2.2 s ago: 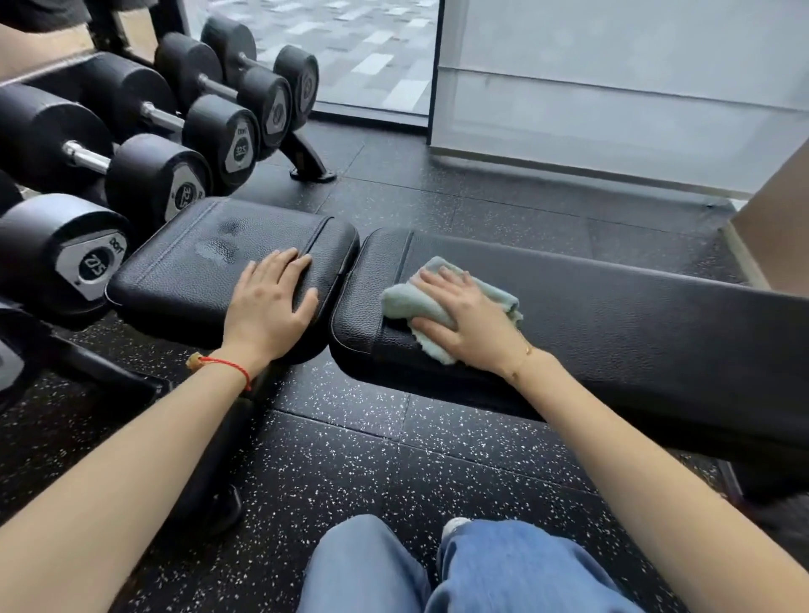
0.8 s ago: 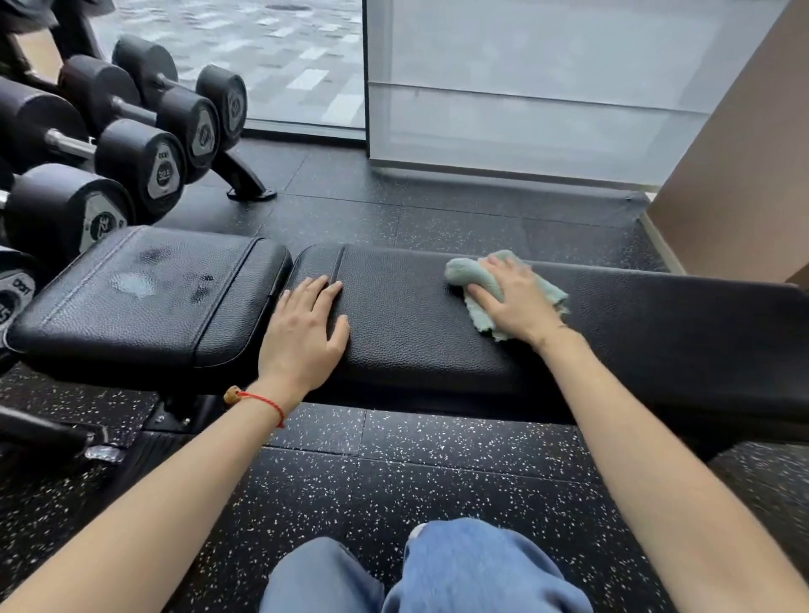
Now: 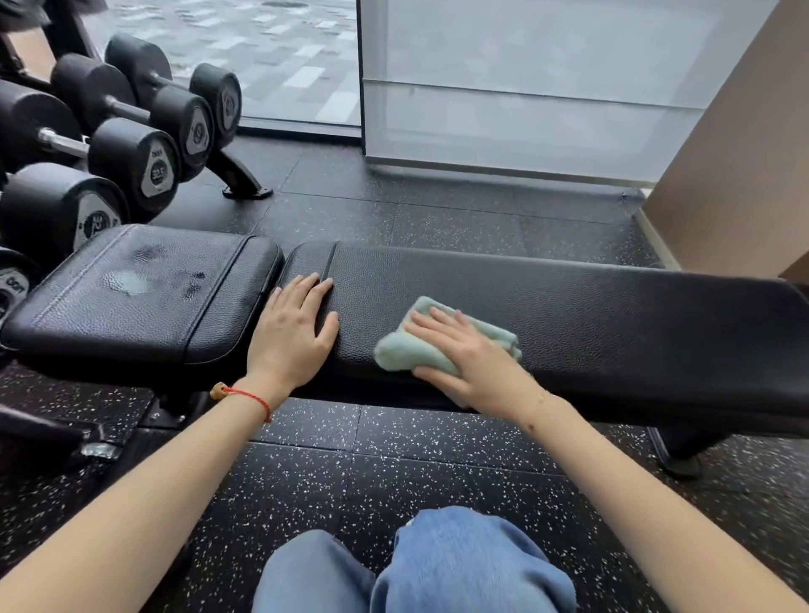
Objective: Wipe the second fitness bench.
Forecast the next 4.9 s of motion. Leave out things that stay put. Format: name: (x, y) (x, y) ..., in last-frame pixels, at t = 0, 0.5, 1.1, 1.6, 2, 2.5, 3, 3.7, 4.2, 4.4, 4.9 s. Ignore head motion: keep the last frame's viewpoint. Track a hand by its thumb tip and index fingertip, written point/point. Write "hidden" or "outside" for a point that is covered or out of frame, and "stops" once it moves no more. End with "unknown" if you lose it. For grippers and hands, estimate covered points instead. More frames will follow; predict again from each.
light green cleaning cloth: (445, 339) (467, 367) (486, 366) (447, 350) (437, 324) (405, 291) (323, 272) (224, 291) (222, 254) (174, 295) (161, 297)
left hand: (333, 315)/(325, 281) (332, 313)/(326, 281) (332, 313)/(325, 281) (334, 314)/(326, 280) (332, 313)/(325, 280) (334, 311)/(326, 274) (150, 308)/(138, 269) (76, 323)/(54, 289) stops
right hand: (415, 369)/(409, 317) (436, 398)/(435, 342) (454, 397)/(453, 337) (415, 358)/(413, 314) (403, 329)/(406, 291) (376, 293)/(375, 258) (288, 273)/(285, 245) (194, 298)/(183, 264) (187, 254)/(181, 229) (134, 321)/(123, 282) (125, 323)/(117, 288)

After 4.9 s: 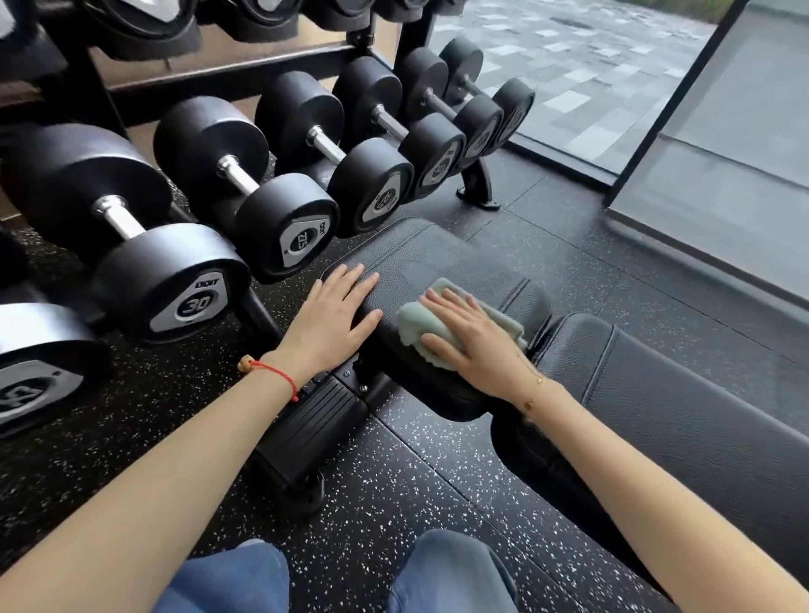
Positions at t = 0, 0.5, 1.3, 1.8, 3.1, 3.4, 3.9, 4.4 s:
light green cleaning cloth: (455, 325) (479, 326) (403, 282) (374, 267) (393, 322) (428, 351) (435, 357) (480, 355)
left hand: (377, 310)/(373, 270) (378, 309)/(375, 270) (347, 294)/(344, 257) (331, 299)/(329, 263) (328, 294)/(334, 265) (324, 299)/(331, 266) (331, 301)/(340, 270) (353, 300)/(352, 266)
right hand: (424, 337)/(421, 296) (453, 333)/(450, 298) (378, 293)/(373, 258) (347, 277)/(345, 251) (362, 345)/(363, 294) (395, 372)/(401, 318) (403, 380)/(407, 324) (451, 352)/(459, 308)

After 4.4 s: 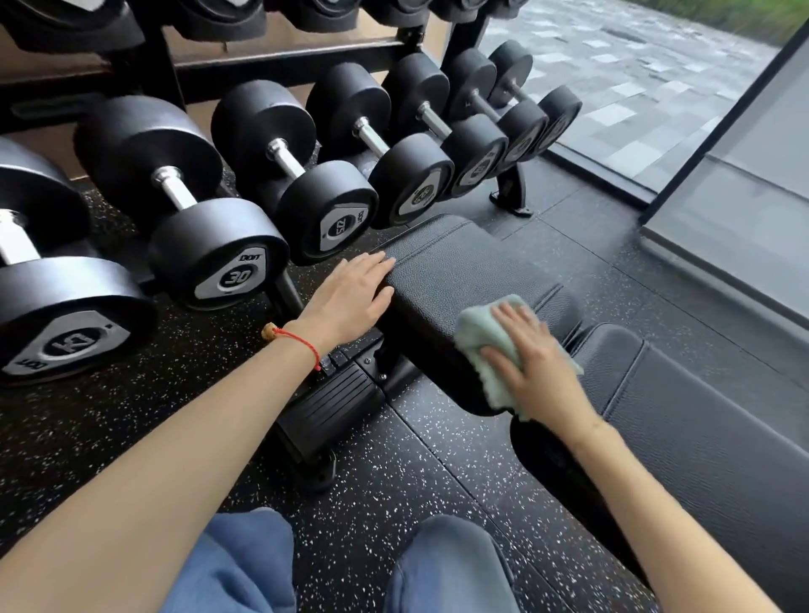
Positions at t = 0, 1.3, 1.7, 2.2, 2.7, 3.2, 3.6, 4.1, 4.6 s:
light green cleaning cloth: (508, 353) (435, 311) (409, 257) (440, 269) (488, 331) (488, 354) (428, 327) (412, 309) (440, 328)
left hand: (390, 287)/(391, 255) (367, 290)/(369, 252) (364, 293)/(369, 257) (361, 291)/(370, 252) (382, 288)/(377, 248) (372, 292)/(384, 260) (370, 285)/(382, 257) (353, 288)/(366, 258) (381, 286)/(394, 254)
right hand: (481, 347)/(492, 305) (405, 319)/(403, 281) (382, 255)/(384, 232) (413, 271)/(411, 247) (457, 341)/(454, 298) (458, 362)/(455, 320) (397, 336)/(410, 284) (383, 315)/(399, 268) (406, 334)/(423, 284)

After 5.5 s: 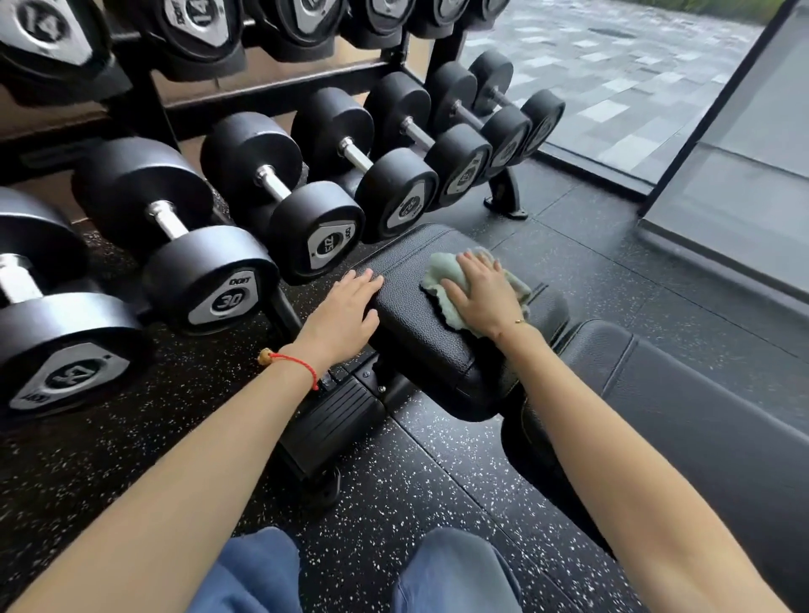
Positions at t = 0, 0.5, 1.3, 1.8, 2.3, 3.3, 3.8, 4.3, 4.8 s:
light green cleaning cloth: (470, 288) (508, 316) (485, 264) (483, 262) (589, 317) outside outside (739, 427) outside
left hand: (373, 308)/(378, 273) (392, 304)/(380, 272) (437, 277)/(418, 240) (432, 286)/(415, 248) (436, 281)/(416, 245) (654, 402)/(592, 347) (697, 416)/(642, 356) (760, 474)/(689, 404) outside
right hand: (444, 280)/(457, 260) (480, 304)/(489, 275) (466, 249)/(473, 249) (464, 247)/(471, 251) (567, 306)/(562, 309) outside (805, 449)/(768, 422) (721, 407)/(709, 404) outside

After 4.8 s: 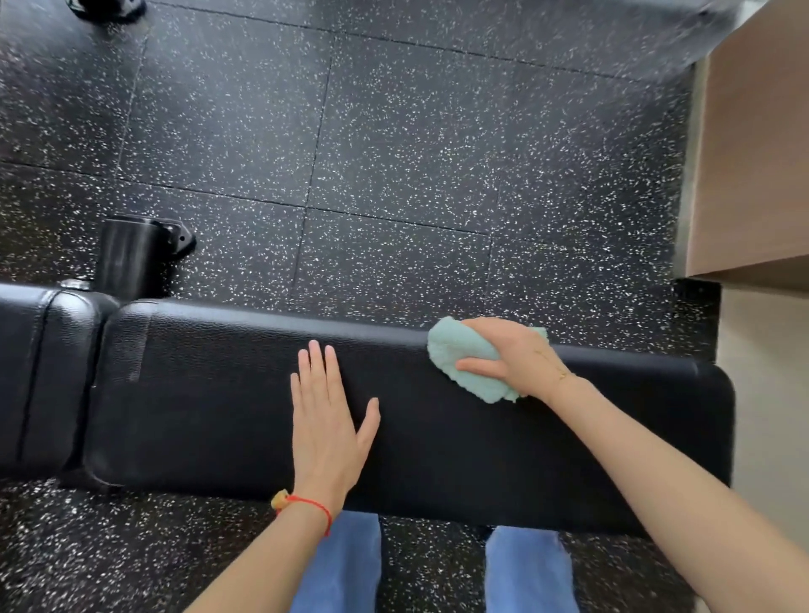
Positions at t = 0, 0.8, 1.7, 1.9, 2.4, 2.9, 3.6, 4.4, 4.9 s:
light green cleaning cloth: (478, 358) (707, 408) (706, 512) (704, 548) (664, 540) (632, 534) (640, 537) (514, 506) (616, 526)
left hand: (369, 398)/(323, 353) (640, 445)/(638, 394) (638, 451)/(636, 404) (604, 480)/(604, 434) (522, 468)/(528, 434) (514, 467)/(514, 432) (462, 456)/(451, 422) (462, 455)/(451, 422) (480, 459)/(467, 422)
right hand: (457, 360)/(455, 324) (711, 398)/(720, 377) (709, 512)/(715, 482) (682, 552)/(721, 512) (622, 543)/(653, 515) (595, 545)/(619, 510) (597, 540)/(627, 508) (488, 530)/(496, 489) (571, 536)/(601, 501)

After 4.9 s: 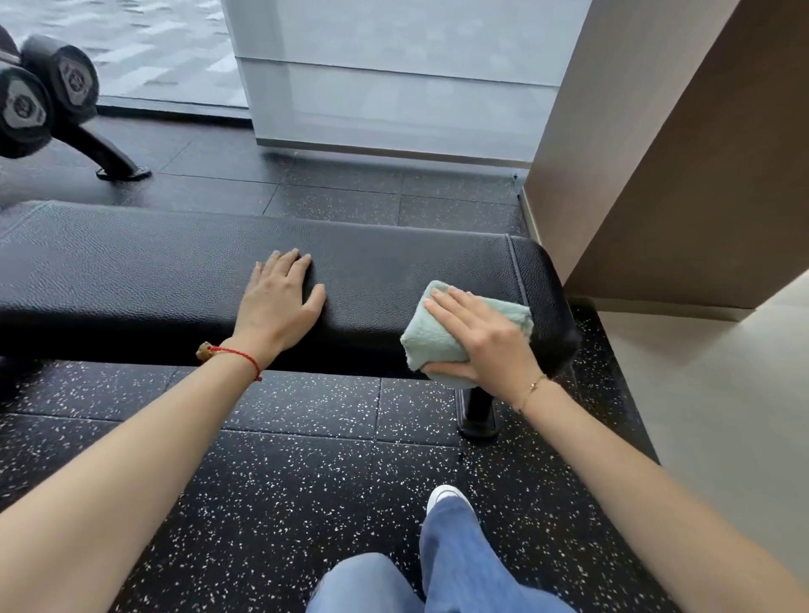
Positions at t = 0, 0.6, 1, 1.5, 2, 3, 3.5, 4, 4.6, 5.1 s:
light green cleaning cloth: (460, 331) (542, 287) (546, 303) (558, 353) (373, 325) (297, 320) (334, 322) (405, 328) (499, 343) (514, 342)
left hand: (319, 285)/(305, 253) (487, 303)/(485, 264) (491, 303)/(484, 267) (480, 305)/(473, 270) (281, 281)/(274, 252) (237, 275)/(233, 248) (241, 273)/(233, 246) (256, 285)/(240, 253) (336, 291)/(325, 257) (337, 293)/(326, 262)
right hand: (425, 365)/(435, 300) (530, 270)/(543, 269) (537, 284)/(544, 286) (550, 342)/(572, 312) (347, 359)/(345, 301) (266, 345)/(269, 289) (304, 352)/(307, 295) (371, 354)/(372, 302) (457, 360)/(469, 307) (476, 368)/(484, 308)

